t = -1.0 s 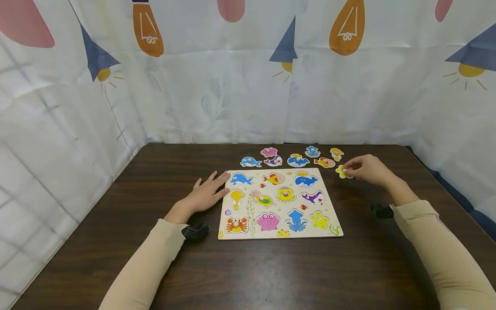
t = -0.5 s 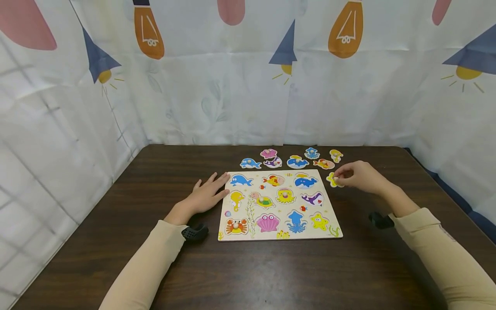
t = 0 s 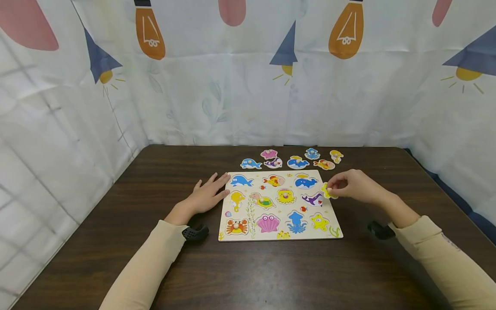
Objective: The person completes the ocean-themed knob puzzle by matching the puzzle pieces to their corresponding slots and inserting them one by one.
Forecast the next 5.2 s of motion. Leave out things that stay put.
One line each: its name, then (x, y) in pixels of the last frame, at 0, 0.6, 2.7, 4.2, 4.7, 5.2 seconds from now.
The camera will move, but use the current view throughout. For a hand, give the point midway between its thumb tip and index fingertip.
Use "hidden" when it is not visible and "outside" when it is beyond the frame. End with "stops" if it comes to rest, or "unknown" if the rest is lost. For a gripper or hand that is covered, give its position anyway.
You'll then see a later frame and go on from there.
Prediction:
yellow starfish puzzle piece: (329, 190) (323, 208) (319, 222) stops
right hand: (322, 194) (318, 212) (311, 225) (318, 159) (319, 162) (319, 164)

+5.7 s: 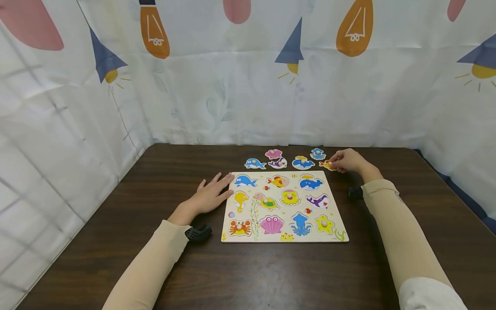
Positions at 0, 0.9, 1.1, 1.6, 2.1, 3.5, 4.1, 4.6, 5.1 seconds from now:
orange and yellow fish puzzle piece: (329, 165) (330, 166) (331, 164) (327, 165) (318, 168) (283, 179) (278, 182) stops
right hand: (325, 165) (325, 164) (326, 163) (321, 165) (312, 167) (278, 179) (271, 182) stops

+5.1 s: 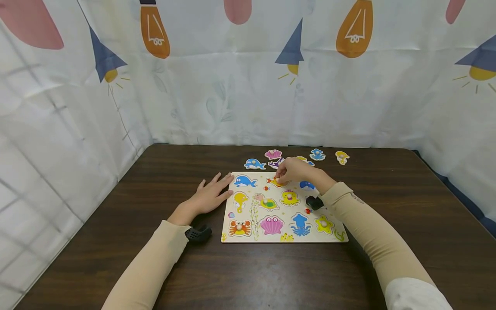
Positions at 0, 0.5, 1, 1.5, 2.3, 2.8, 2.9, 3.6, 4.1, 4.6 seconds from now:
right hand: (271, 183) (270, 182) (290, 159) (326, 147) (337, 155) (337, 157) (338, 157) (337, 158) (335, 159) (330, 162)

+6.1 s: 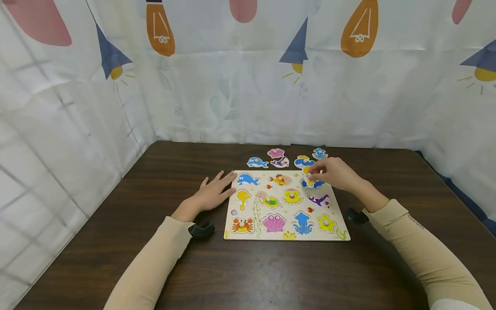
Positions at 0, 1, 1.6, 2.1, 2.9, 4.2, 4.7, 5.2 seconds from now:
yellow seahorse puzzle piece: (309, 176) (281, 188) (264, 192) (252, 195) (243, 200) stops
right hand: (303, 178) (274, 192) (256, 196) (244, 197) (235, 200) (238, 191) (265, 160) (293, 148)

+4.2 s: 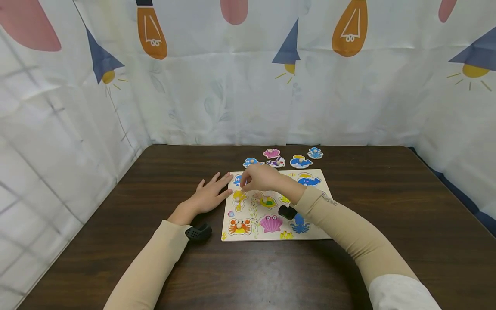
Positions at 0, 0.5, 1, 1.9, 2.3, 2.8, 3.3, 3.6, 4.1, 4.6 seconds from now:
blue whale puzzle piece with yellow spout: (301, 162) (301, 162) (301, 162) (300, 162) (300, 161) (300, 159) (299, 161) (299, 163) (303, 168) (306, 174)
right hand: (234, 192) (260, 161) (287, 148) (294, 160) (294, 161) (295, 159) (294, 161) (295, 163) (299, 168) (301, 175)

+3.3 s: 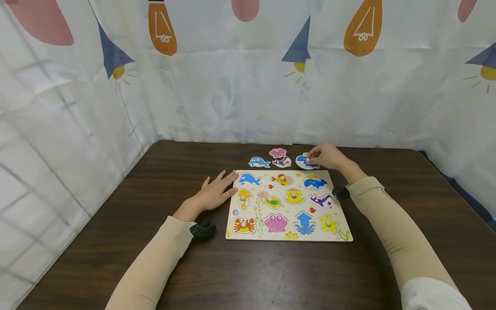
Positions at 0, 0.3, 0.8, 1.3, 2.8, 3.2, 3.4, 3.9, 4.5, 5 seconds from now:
blue whale puzzle piece with yellow spout: (307, 161) (307, 163) (310, 168) (313, 175) (314, 181) stops
right hand: (301, 161) (302, 163) (306, 169) (308, 176) (307, 181) stops

